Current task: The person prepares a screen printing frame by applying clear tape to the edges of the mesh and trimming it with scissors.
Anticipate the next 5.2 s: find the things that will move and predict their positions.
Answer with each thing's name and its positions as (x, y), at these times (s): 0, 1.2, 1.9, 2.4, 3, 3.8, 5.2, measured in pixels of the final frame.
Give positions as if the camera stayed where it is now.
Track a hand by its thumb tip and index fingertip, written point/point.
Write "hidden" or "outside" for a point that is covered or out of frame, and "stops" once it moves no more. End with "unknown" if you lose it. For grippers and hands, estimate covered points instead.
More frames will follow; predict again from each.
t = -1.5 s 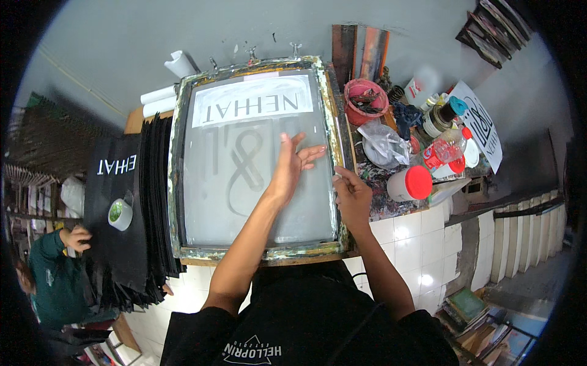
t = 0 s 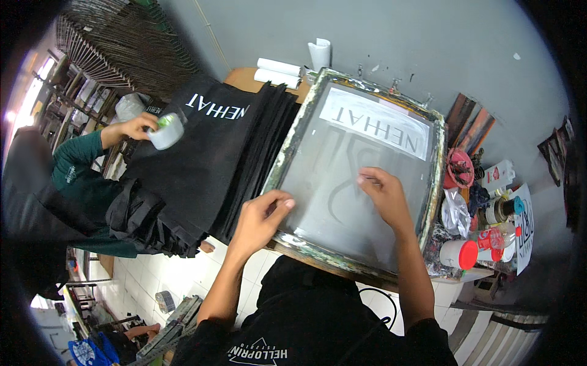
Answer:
clear tape roll with green core: (166, 131) (293, 169) (383, 161) (209, 157) (214, 160) stops
strip of clear tape: hidden hidden hidden hidden hidden (310, 110) (301, 96)
left hand: (296, 203)/(293, 200) (194, 217)/(199, 206) (281, 254)/(280, 243) (202, 217)/(203, 209) (267, 173)/(267, 168) (285, 159)/(282, 157) (262, 144)/(259, 142)
right hand: (361, 181)/(362, 171) (316, 207)/(317, 188) (392, 190)/(393, 169) (219, 174)/(218, 171) (347, 73)/(349, 78) (335, 60)/(338, 64) (349, 43)/(344, 38)

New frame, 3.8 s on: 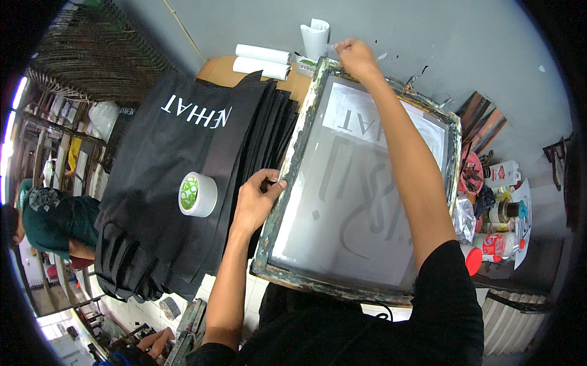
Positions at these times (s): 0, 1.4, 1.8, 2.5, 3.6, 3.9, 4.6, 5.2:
left hand: (283, 183)/(277, 177) (255, 181)/(250, 178) (276, 180)/(272, 181) (286, 172)/(279, 172) (291, 173)/(283, 179) (297, 174)/(287, 178) (299, 178)/(291, 181) (298, 179)/(290, 182)
right hand: (334, 46)/(338, 51) (387, 43)/(376, 32) (350, 55)/(347, 50) (342, 52)/(341, 48) (333, 69)/(333, 66) (333, 72)/(332, 69) stops

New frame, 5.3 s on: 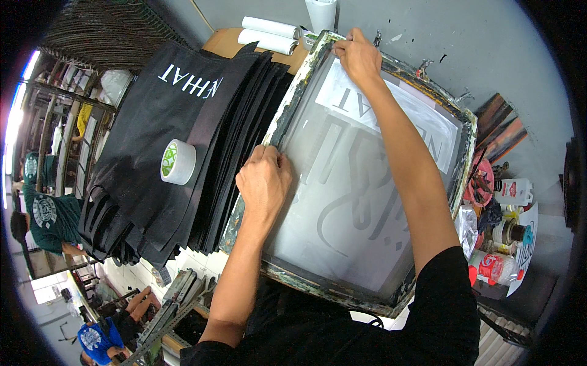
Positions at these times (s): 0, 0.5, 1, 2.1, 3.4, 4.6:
left hand: (280, 157)/(273, 160) (284, 156)/(276, 158) (278, 160)/(275, 159) (309, 174)/(280, 145) (329, 152)/(293, 133) (285, 144)/(267, 114)
right hand: (336, 50)/(335, 47) (337, 49)/(336, 47) (337, 50)/(336, 47) (336, 49)/(335, 47) (339, 53)/(338, 42) (342, 66)/(340, 63)

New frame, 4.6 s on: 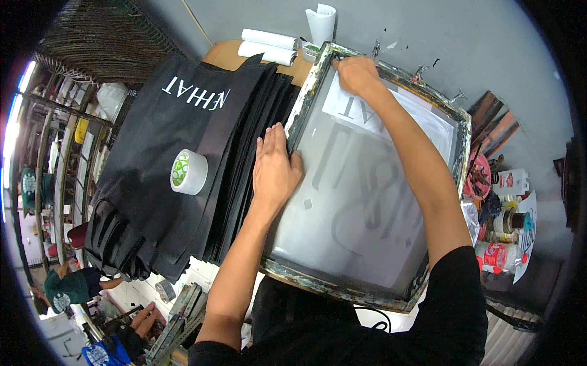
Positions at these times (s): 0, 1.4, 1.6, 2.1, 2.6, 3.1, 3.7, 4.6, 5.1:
left hand: (294, 153)/(275, 125) (293, 153)/(276, 125) (293, 157)/(276, 126) (277, 167)/(271, 123) (264, 201)/(273, 178) (282, 190)/(274, 175) (289, 186)/(291, 172) (232, 203)/(240, 173) (181, 207)/(178, 174)
right hand: (342, 76)/(339, 73) (335, 73)/(335, 70) (339, 66)/(337, 62) (348, 74)/(346, 71) (299, 185)/(300, 175) (380, 258)/(374, 245) (426, 250)/(431, 241) (449, 180)/(457, 189) (458, 140)/(468, 147)

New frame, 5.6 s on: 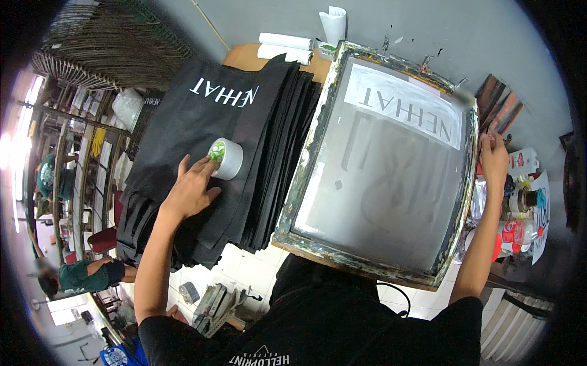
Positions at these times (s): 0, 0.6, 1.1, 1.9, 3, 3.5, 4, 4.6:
clear tape roll with green core: (225, 158) (225, 155) (326, 247) (358, 231) (361, 254) (382, 251) (402, 216) (408, 206)
left hand: (214, 190)/(216, 162) (218, 181)/(222, 168) (280, 255)/(308, 240) (337, 258)/(344, 216) (351, 282)/(351, 260) (373, 280)/(374, 260) (404, 221)/(395, 214) (420, 205)/(405, 202)
right hand: (487, 136)/(492, 132) (445, 208)/(449, 191) (342, 266)/(342, 220) (374, 257)/(401, 219) (383, 247)/(410, 233) (405, 243)/(412, 224) (450, 227)/(448, 223) (455, 223)/(464, 222)

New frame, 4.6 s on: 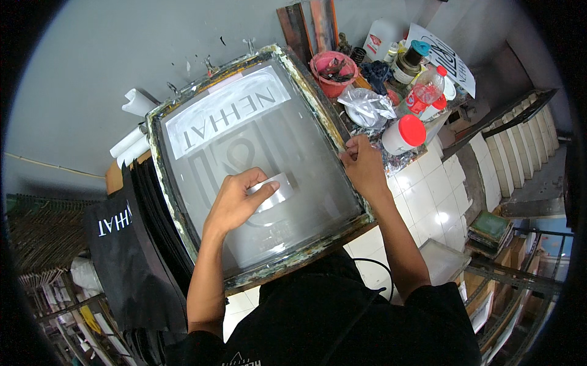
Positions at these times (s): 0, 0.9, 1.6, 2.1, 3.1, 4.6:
clear tape roll with green core: (271, 192) (215, 212) (172, 238) (172, 245) (183, 235) (184, 238)
paint-stained utility knife: hidden hidden hidden (336, 66) (214, 239) (381, 116)
left hand: (275, 184)/(266, 192) (216, 205)/(215, 209) (179, 241)/(176, 229) (174, 248)/(171, 232) (185, 248)/(180, 230) (187, 252)/(181, 227)
right hand: (344, 153)/(351, 145) (346, 145)/(352, 145) (362, 124)/(361, 136) (339, 64)/(350, 66) (221, 258)/(227, 244) (372, 131)/(384, 121)

